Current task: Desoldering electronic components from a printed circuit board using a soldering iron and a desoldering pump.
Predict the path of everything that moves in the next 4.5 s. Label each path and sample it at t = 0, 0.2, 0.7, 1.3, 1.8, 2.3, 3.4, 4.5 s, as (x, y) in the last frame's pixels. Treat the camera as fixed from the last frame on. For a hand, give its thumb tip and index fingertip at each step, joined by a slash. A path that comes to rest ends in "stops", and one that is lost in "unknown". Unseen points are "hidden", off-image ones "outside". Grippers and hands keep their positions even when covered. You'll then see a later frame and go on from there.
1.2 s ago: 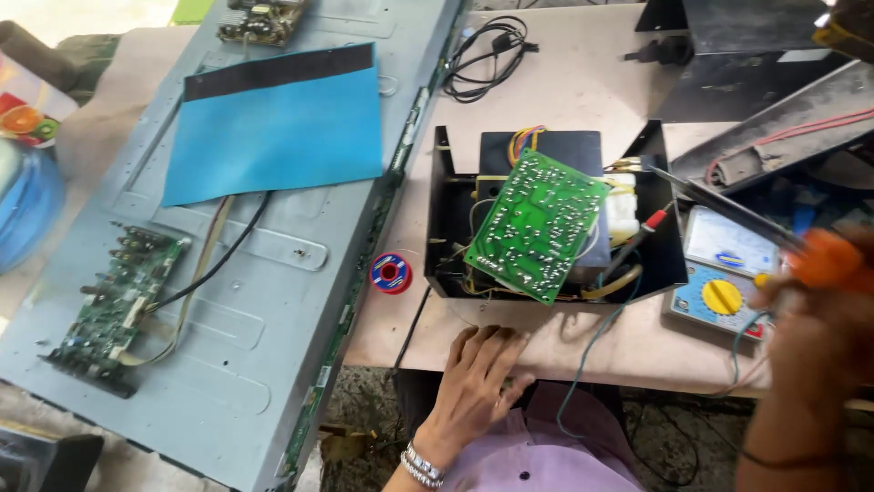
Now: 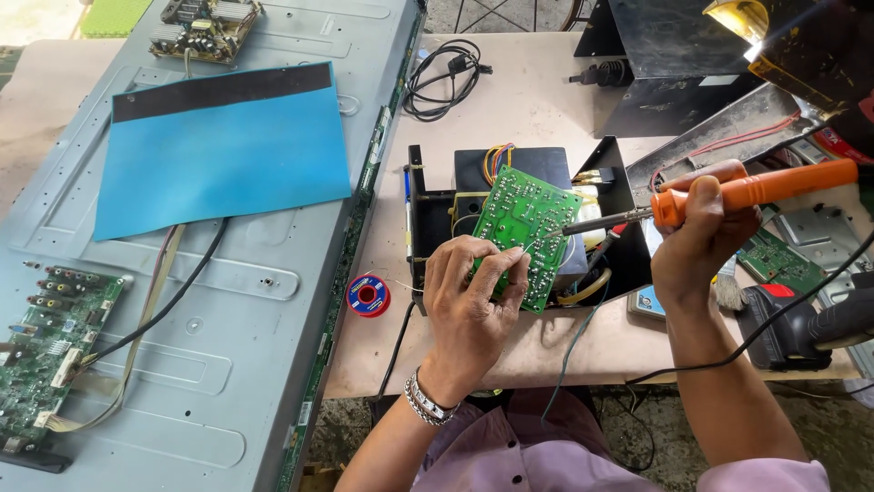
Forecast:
right hand: (703, 180)/(677, 196) (701, 183)/(683, 196) (699, 184)/(672, 196) (694, 182)/(667, 195) (695, 182)/(667, 195) stops

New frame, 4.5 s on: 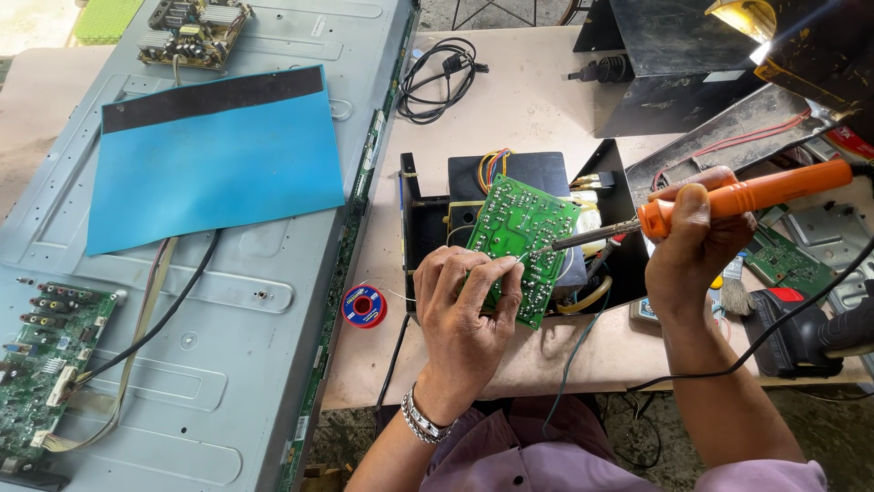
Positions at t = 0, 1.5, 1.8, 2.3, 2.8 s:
orange soldering iron: (690, 210) (717, 210) (723, 212) (707, 236) (725, 230)
strand of solder wire: (519, 258) (475, 286) (479, 314) (530, 264) (397, 354)
left hand: (515, 264)/(513, 264) (471, 296)/(468, 286) (469, 326)/(472, 317) (526, 270)/(526, 269) (488, 377)/(483, 361)
right hand: (695, 189)/(661, 204) (736, 190)/(704, 204) (741, 195)/(714, 209) (718, 214)/(684, 230) (741, 209)/(706, 215)

